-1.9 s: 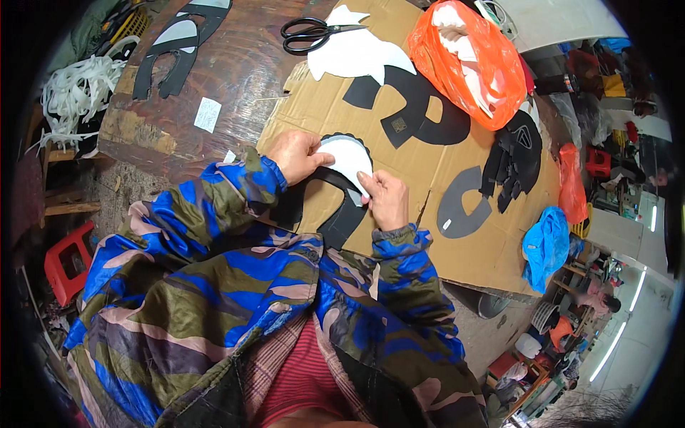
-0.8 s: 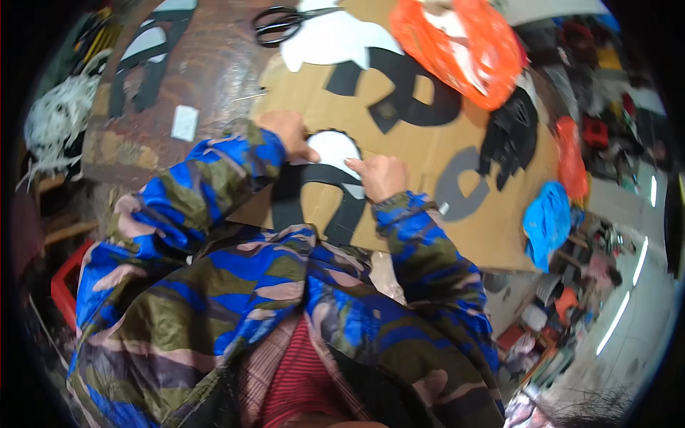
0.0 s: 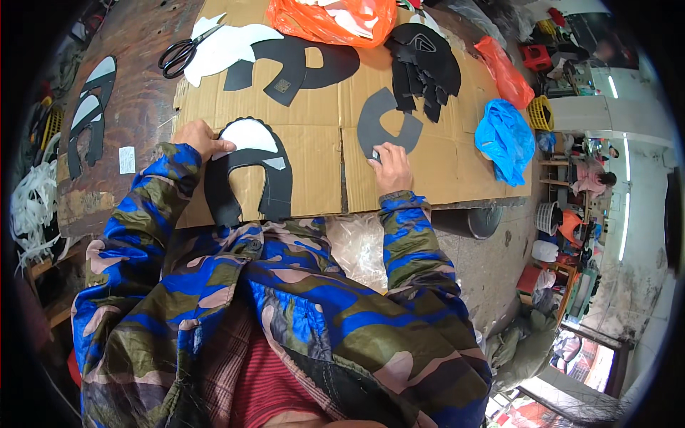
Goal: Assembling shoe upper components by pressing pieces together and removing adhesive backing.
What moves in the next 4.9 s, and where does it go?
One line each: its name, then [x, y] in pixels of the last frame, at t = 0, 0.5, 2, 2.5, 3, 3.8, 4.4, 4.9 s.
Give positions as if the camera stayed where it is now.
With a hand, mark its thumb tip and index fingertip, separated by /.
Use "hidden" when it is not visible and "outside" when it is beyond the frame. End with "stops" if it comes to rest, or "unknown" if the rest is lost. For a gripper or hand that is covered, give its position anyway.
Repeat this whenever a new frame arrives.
black U-shaped adhesive lining: [377, 137] [317, 157] [260, 169] [256, 166] [245, 165] [249, 210] [251, 206] [256, 216]
left hand: [231, 147]/[208, 148] [314, 170]/[306, 171] [265, 182]/[261, 197] [260, 184]/[258, 194] [244, 178]/[243, 177] [251, 169]/[248, 190] [251, 182]/[247, 197] [260, 196]/[256, 207]
right hand: [372, 162]/[377, 148] [335, 157]/[334, 160] [266, 191]/[272, 194] [262, 191]/[268, 191] [267, 166]/[268, 178] [254, 186]/[260, 198] [247, 199]/[262, 208] [256, 198]/[272, 201]

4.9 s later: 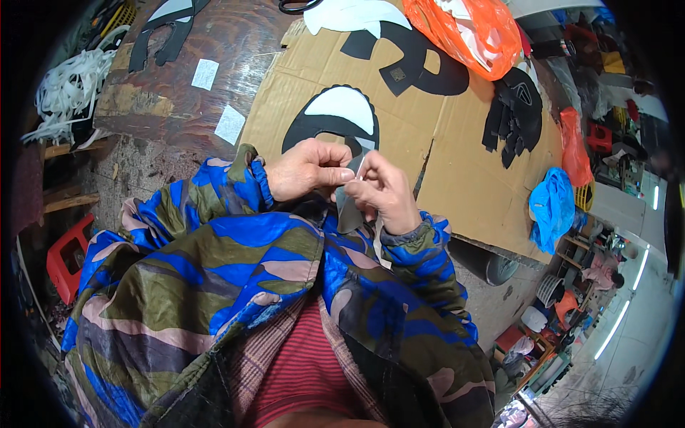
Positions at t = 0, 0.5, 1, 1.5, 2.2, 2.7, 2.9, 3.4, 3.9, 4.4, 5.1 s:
black U-shaped adhesive lining: [351, 195] [328, 183] [334, 162] [339, 191] [246, 123] [189, 88] [244, 117] [329, 126] [418, 110] [371, 74] [335, 109]
clear plastic backing film: [362, 166] [369, 207] [361, 217] [352, 228] [353, 222] [412, 262] [396, 256] hidden hidden hidden hidden
left hand: [352, 174]/[342, 182] [298, 156]/[294, 151] [317, 158]/[304, 169] [327, 186]/[310, 191] [242, 90]/[226, 94] [201, 48]/[215, 46] [241, 74]/[244, 84] [337, 69]/[343, 84] [337, 127]/[341, 101] [311, 101]/[317, 76] [297, 124]/[301, 134]
right hand: [350, 175]/[360, 183] [392, 214]/[396, 228] [382, 225]/[379, 196] [348, 206]/[357, 229] [393, 253]/[401, 268] [415, 271]/[420, 276] [406, 260]/[398, 262] [425, 238]/[430, 243] [442, 115]/[417, 109] [418, 104]/[367, 109] [357, 130]/[353, 129]

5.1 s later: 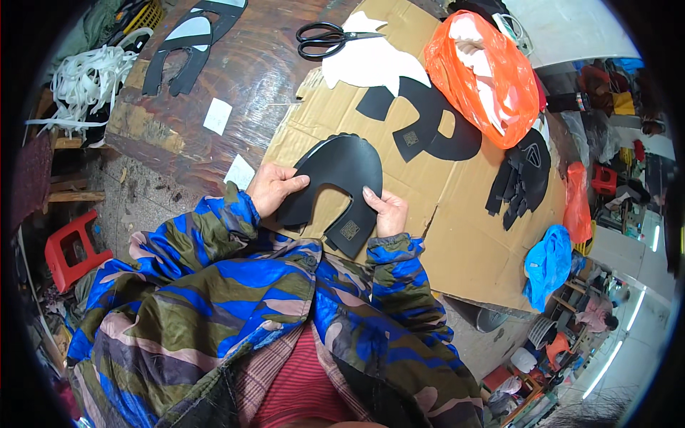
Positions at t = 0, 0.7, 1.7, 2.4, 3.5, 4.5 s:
left hand: [306, 179]/[309, 187] [304, 180]/[301, 193] [297, 192]/[284, 203] [293, 195]/[273, 188] [298, 225]/[359, 187] [299, 232]/[338, 210]
right hand: [365, 189]/[360, 187] [362, 188]/[358, 186] [366, 185]/[362, 183] [365, 182]/[362, 181] [347, 214]/[346, 224] [391, 231]/[391, 224]

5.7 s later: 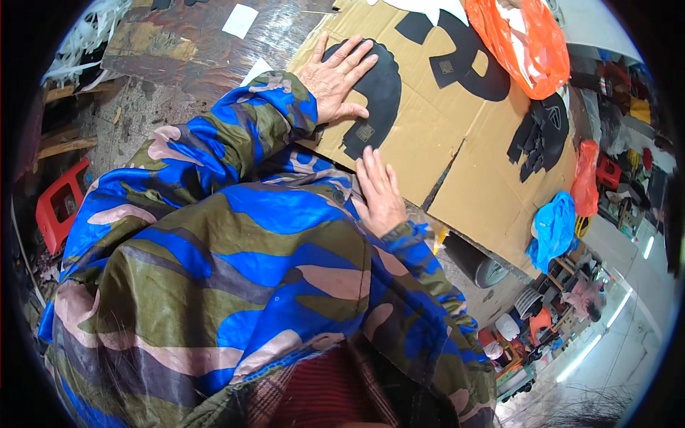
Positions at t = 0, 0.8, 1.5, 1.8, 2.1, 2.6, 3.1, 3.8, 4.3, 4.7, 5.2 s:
black scalloped shoe upper: hidden hidden hidden hidden hidden [393, 57] [364, 62] stops
black U-shaped adhesive lining: [377, 80] [377, 80] [377, 80] [377, 80] [360, 73] [400, 58] [364, 63] stops
left hand: [366, 114]/[376, 55] [361, 117]/[367, 56] [344, 146]/[355, 63] [339, 148]/[386, 78] [349, 134]/[386, 92] [407, 77]/[407, 87] [371, 145]/[368, 139] [343, 86]/[353, 56] [349, 92]/[346, 84] [357, 156]/[352, 148] [334, 132]/[340, 58]
right hand: [362, 196]/[363, 161] [360, 96]/[382, 65] [349, 99]/[393, 71] [358, 96]/[397, 70] [405, 106]/[405, 84] [414, 122]/[382, 116] [406, 98]/[415, 89] unknown

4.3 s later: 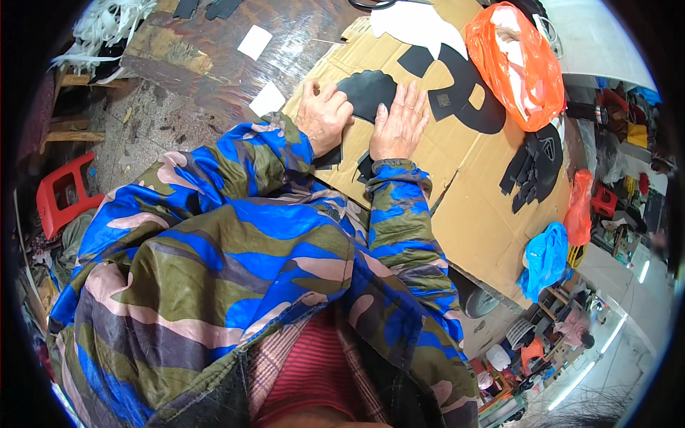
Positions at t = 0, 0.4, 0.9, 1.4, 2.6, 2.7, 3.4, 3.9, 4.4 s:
left hand: [350, 121]/[347, 113] [353, 183]/[349, 175] [333, 159]/[344, 88] unknown

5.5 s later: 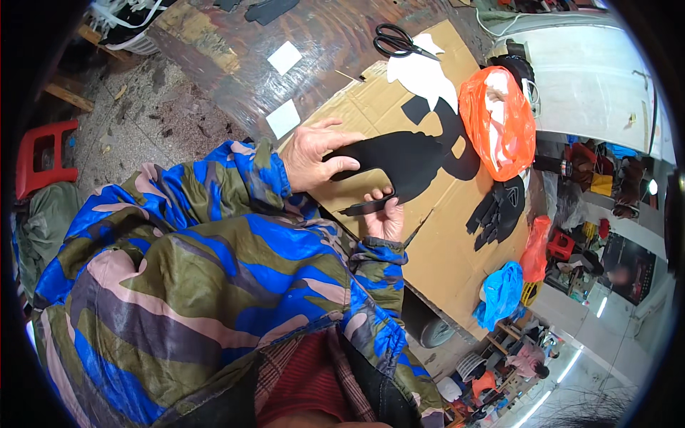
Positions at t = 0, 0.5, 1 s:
black scalloped shoe upper: [402, 155] [400, 147] [513, 199]
black U-shaped adhesive lining: [402, 155] [400, 147] [514, 199]
right hand: [394, 202]/[394, 185] [387, 190]/[389, 176] [513, 228]/[514, 220]

